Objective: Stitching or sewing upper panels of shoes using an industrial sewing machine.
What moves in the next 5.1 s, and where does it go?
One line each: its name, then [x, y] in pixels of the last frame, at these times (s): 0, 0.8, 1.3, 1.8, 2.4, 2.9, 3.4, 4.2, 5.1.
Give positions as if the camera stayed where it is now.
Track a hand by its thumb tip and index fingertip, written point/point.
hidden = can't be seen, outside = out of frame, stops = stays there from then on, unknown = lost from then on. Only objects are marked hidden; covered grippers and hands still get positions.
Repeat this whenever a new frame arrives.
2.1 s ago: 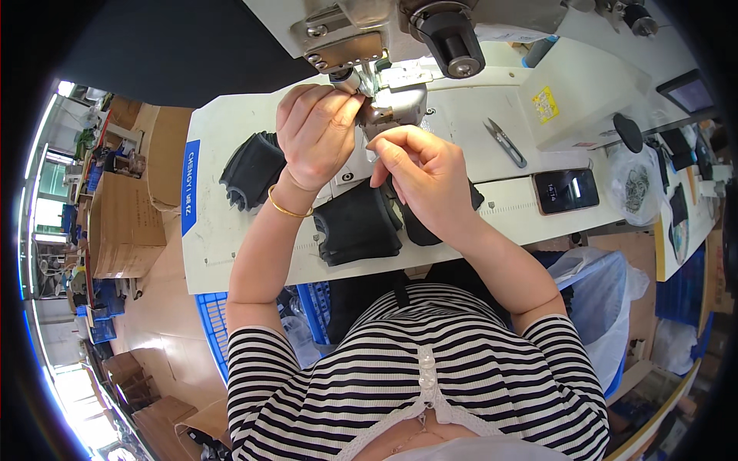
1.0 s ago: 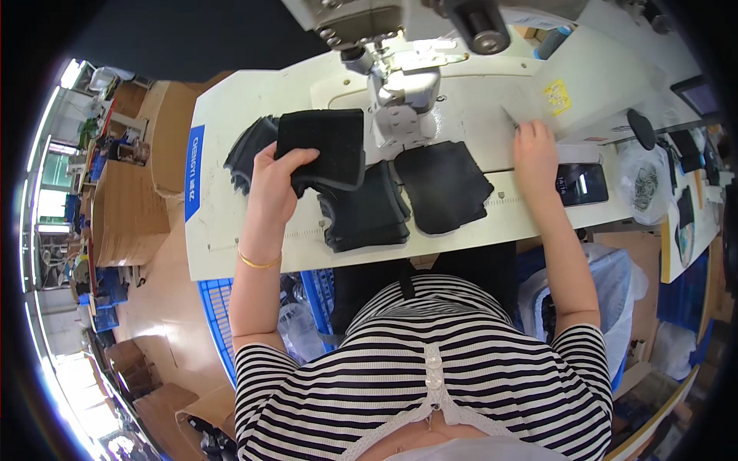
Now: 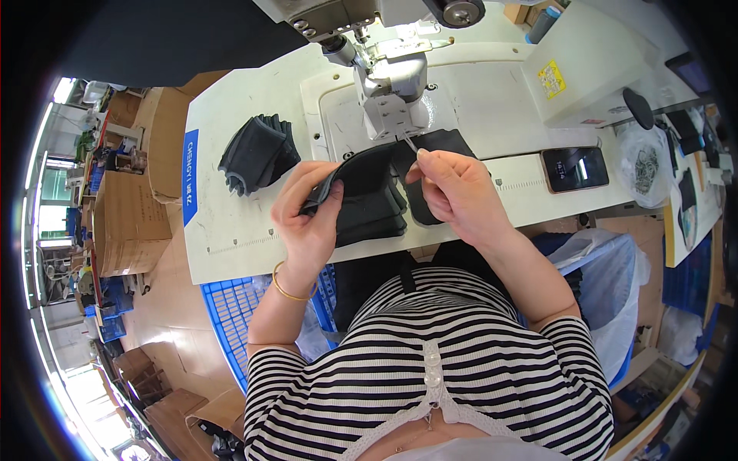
metal thread snips: [419, 153] [498, 104] [497, 109] [497, 109] [497, 109] [497, 109] [497, 109] [497, 109] [524, 142]
stack of sewn black panels: [257, 154] [257, 154] [257, 154] [257, 154] [242, 161] [226, 178] [225, 212] [303, 233] [467, 205]
black fabric shoe panel: [355, 174] [251, 137] hidden hidden hidden hidden hidden hidden hidden
left hand: [337, 186]/[339, 171] [246, 162]/[239, 135] [377, 184]/[364, 165] [363, 178]/[345, 151] [234, 143]/[243, 145] [236, 156]/[246, 149] [275, 215]/[214, 181] [298, 222]/[314, 186] [391, 197]/[407, 171]
right hand: [421, 152]/[408, 180] [486, 104]/[497, 106] [442, 153]/[458, 129] [449, 160]/[454, 135] [254, 125]/[272, 129] [244, 157]/[262, 151] [280, 201]/[256, 127] [419, 142]/[428, 113] [543, 137]/[524, 126]

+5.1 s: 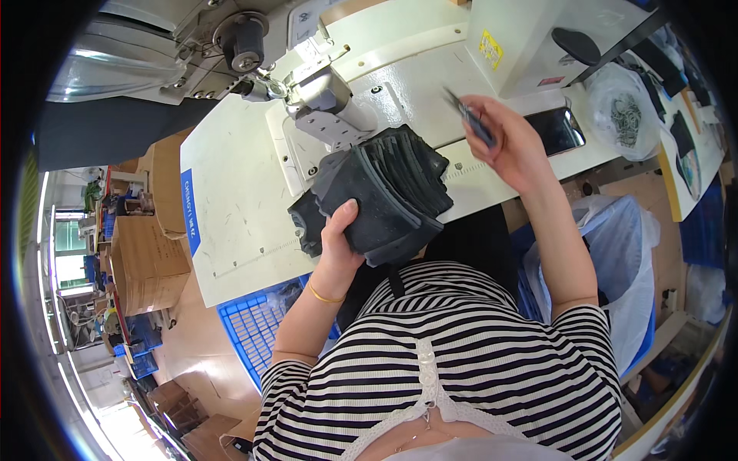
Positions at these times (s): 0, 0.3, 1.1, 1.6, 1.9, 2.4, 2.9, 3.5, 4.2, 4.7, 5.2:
metal thread snips: [473, 120] [445, 186] [422, 179] [448, 102] stops
stack of sewn black panels: [383, 196] [377, 194] [375, 198] [367, 206] [507, 248] [577, 316] [566, 328] hidden hidden hidden hidden
left hand: [346, 202]/[364, 174] [346, 207]/[358, 173] [367, 229]/[357, 181] [319, 218]/[332, 187] [494, 250]/[501, 212] [533, 302]/[540, 272] [519, 300]/[527, 284] [492, 279]/[502, 259] [336, 186]/[326, 176] [315, 187]/[310, 185] [329, 193]/[327, 188]
right hand: [484, 109]/[462, 104] [448, 172]/[437, 184] [424, 184]/[423, 193] [433, 132]/[444, 124] [512, 268]/[511, 236] [581, 318]/[581, 312] [564, 336]/[583, 351] [544, 232]/[546, 227] [406, 160]/[412, 139] [407, 155]/[406, 136] [404, 156]/[396, 147]

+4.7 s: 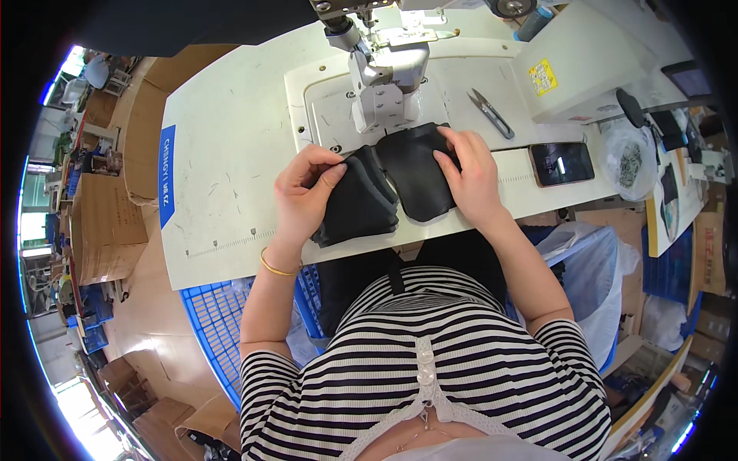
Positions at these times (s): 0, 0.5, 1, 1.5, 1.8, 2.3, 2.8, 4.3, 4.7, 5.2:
black fabric shoe panel: [356, 196] [358, 204] [401, 197] [402, 200] [402, 205] [403, 204] [406, 201] [347, 145] [352, 114] [356, 121]
left hand: [342, 168]/[338, 164] [356, 178]/[355, 172] [392, 190]/[390, 181] [386, 182]/[383, 177] [388, 184]/[386, 177] [389, 178]/[383, 169] [399, 165]/[398, 157] [342, 94]/[343, 86] [347, 64]/[347, 58] [352, 78]/[352, 67]
right hand: [441, 155]/[446, 136] [438, 155]/[435, 144] [412, 174]/[416, 157] [422, 185]/[420, 171] [423, 189]/[419, 174] [414, 182]/[414, 169] [419, 174]/[421, 163] [395, 139]/[384, 144] [403, 109]/[389, 115] [403, 123]/[391, 128]

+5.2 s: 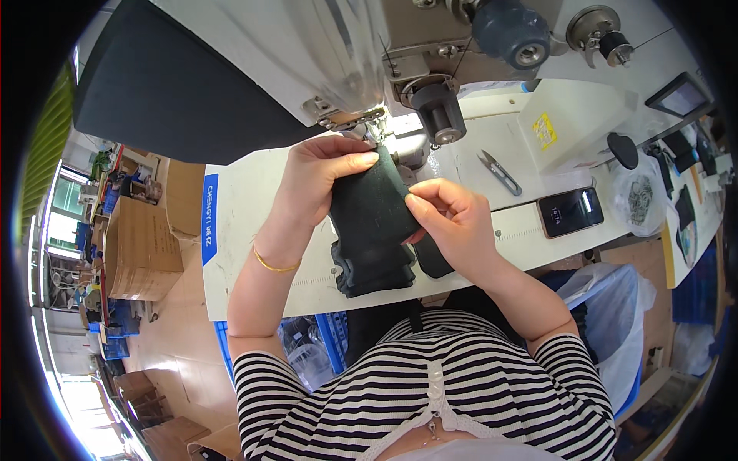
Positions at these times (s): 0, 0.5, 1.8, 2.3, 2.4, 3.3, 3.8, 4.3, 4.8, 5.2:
black fabric shoe panel: [371, 199] [370, 197] [364, 193] [362, 191] [365, 191] [354, 175] [372, 159] [372, 167] [356, 153] [356, 153]
left hand: [369, 158]/[369, 147] [366, 153]/[368, 144] [360, 141]/[353, 133] [363, 148]/[363, 130] [366, 148]/[364, 128] [341, 120]/[344, 105] [371, 180]/[353, 148] [367, 167]/[360, 154] [368, 190]/[383, 171] [371, 190]/[387, 169]
right hand: [411, 199]/[403, 201] [410, 196]/[403, 201] [407, 188]/[398, 195] [408, 202]/[398, 206] [410, 202]/[400, 204] [397, 173]/[388, 177] [389, 170]/[384, 176] [396, 178]/[390, 179] [400, 174]/[392, 183] [403, 173]/[392, 181]

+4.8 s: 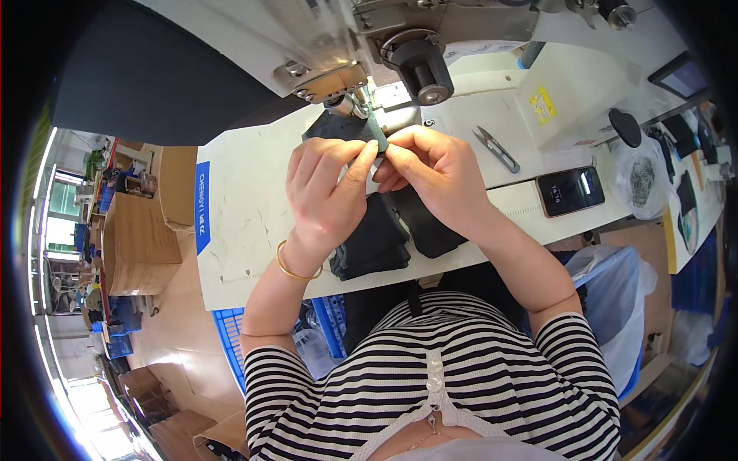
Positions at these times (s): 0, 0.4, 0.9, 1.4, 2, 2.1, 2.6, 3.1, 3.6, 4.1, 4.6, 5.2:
black fabric shoe panel: [344, 129] [342, 129] [342, 130] [352, 129] [351, 127] [353, 126] [357, 120] [356, 127] [358, 132] [357, 133] [349, 134] [276, 199]
left hand: [358, 168]/[373, 146] [361, 167]/[376, 144] [363, 166]/[377, 146] [369, 165]/[378, 148] [360, 158]/[373, 144] [357, 153]/[370, 139] [353, 140]/[358, 120] [350, 127]/[353, 117] [352, 128]/[353, 117] [350, 126]/[352, 116] [344, 131]/[340, 107] [348, 212]/[335, 194]
right hand: [391, 149]/[382, 159] [394, 148]/[383, 157] [396, 148]/[386, 157] [390, 148]/[389, 160] [388, 142]/[383, 153] [387, 139]/[380, 149] [399, 143]/[390, 156] [401, 148]/[395, 161] [394, 166]/[390, 178] [395, 188]/[392, 196] [440, 202]/[463, 167] [438, 206]/[453, 172]

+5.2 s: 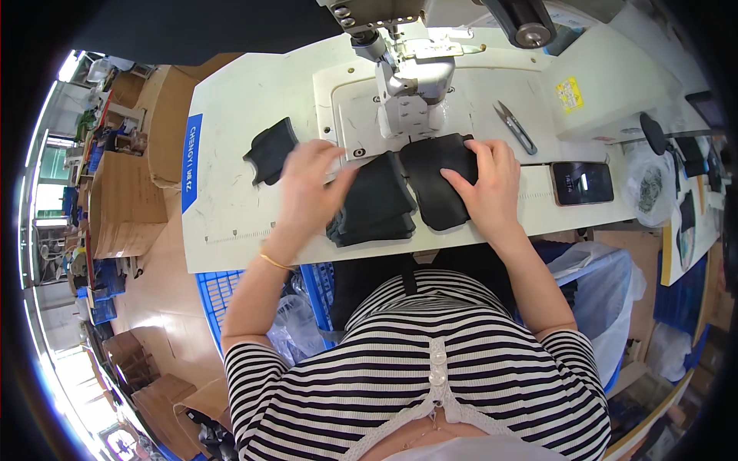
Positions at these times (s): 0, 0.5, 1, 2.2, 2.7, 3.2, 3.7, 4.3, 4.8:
black fabric shoe panel: [372, 198] [390, 193] [418, 221] [451, 204] [433, 179] [428, 172] [391, 125] [388, 117] [390, 112]
left hand: [351, 172]/[339, 151] [379, 170]/[377, 163] [400, 182]/[400, 175] [423, 168]/[423, 159] [385, 139]/[387, 130] [383, 133]/[383, 121] [375, 78]/[377, 72] [370, 73]/[372, 64] [368, 67]/[366, 55]
right hand: [448, 176]/[469, 143] [453, 171]/[472, 148] [449, 169]/[446, 154] [447, 182]/[448, 168] [444, 188]/[448, 173] [444, 181]/[444, 170] [429, 130]/[418, 133] [427, 125]/[415, 127] [428, 122]/[415, 127]

